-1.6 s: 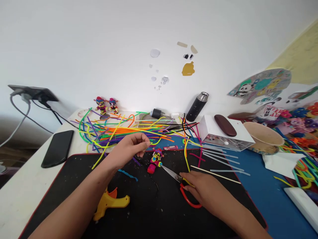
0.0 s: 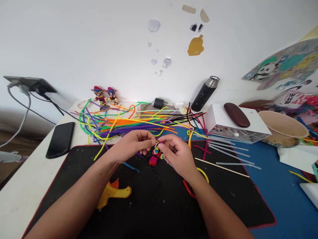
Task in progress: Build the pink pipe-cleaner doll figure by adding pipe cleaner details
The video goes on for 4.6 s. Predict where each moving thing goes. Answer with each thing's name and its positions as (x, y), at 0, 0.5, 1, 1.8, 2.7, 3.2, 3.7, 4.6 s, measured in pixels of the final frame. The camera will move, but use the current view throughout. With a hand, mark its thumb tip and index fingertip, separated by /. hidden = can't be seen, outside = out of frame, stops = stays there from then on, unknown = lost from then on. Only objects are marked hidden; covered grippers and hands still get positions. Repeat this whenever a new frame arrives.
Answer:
scissors with red and yellow handles: (191, 179) (185, 175) (187, 176) (191, 176) stops
left hand: (159, 143)/(154, 146) (158, 143)/(152, 146) (157, 143)/(151, 145) (158, 147)/(153, 150) (161, 147)/(154, 151) (161, 147)/(155, 151) stops
right hand: (159, 144)/(158, 142) (169, 169)/(169, 166) (166, 171)/(166, 174) (157, 149)/(155, 147) (159, 148)/(159, 150) (159, 150)/(159, 148) (160, 149)/(160, 150) (163, 147)/(162, 149)

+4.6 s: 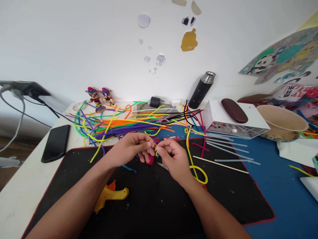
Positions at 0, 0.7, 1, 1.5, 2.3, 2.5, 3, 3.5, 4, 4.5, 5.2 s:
left hand: (157, 144)/(153, 150) (159, 148)/(156, 153) stops

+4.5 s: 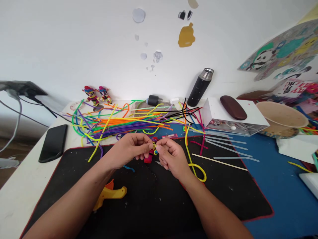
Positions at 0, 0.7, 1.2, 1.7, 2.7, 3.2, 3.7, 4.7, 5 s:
left hand: (156, 147)/(151, 150) (156, 146)/(155, 147) (153, 147)/(155, 149) (153, 147)/(155, 149) (157, 148)/(156, 150) (161, 151)/(155, 155) (158, 149)/(156, 155) (160, 147)/(152, 154) (158, 151)/(150, 157)

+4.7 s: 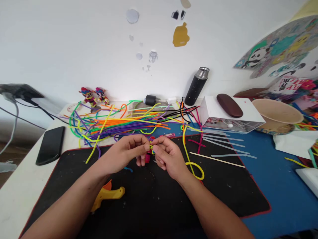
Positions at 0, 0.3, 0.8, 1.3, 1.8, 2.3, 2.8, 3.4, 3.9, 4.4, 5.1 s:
short yellow pipe cleaner piece: (151, 147) (150, 149) (150, 150) (150, 152) (146, 160) (146, 155) (147, 153) (151, 151) (151, 149) (147, 151) (148, 149)
left hand: (155, 146)/(149, 153) (154, 150)/(146, 156) (154, 151)/(146, 155) (151, 153)/(145, 158) (149, 162)/(141, 165) (147, 158)/(141, 161) (152, 153)/(144, 157) (154, 152)/(149, 152) (153, 148)/(148, 151) (149, 149)/(145, 153) (148, 146)/(145, 150)
right hand: (153, 146)/(153, 146) (151, 148)/(152, 150) (151, 148)/(152, 150) (151, 150)/(152, 153) (146, 159)/(149, 161) (148, 150)/(149, 155) (147, 152)/(150, 154) (150, 146)/(153, 152) stops

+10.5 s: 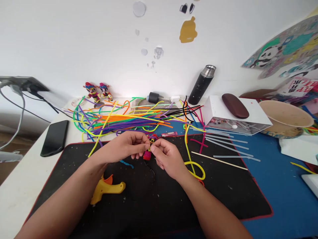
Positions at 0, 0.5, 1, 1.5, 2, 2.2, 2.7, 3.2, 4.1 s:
short yellow pipe cleaner piece: (150, 147) (150, 145) (149, 145) (149, 148) (149, 148) (149, 148) (150, 145) (149, 147) (166, 152)
left hand: (153, 148)/(147, 151) (150, 147)/(145, 148) (152, 147)/(147, 149) (152, 149)/(147, 151) (150, 151)/(146, 152) (151, 149)/(146, 151) (152, 146)/(146, 148) (149, 143)/(146, 148) (133, 128)/(133, 130)
right hand: (149, 145)/(153, 152) (150, 145)/(153, 150) (149, 146)/(153, 150) (149, 148)/(152, 151) (148, 149)/(151, 152) (149, 148)/(152, 151) (150, 145)/(153, 150) (148, 147)/(153, 150) (169, 153)/(170, 155)

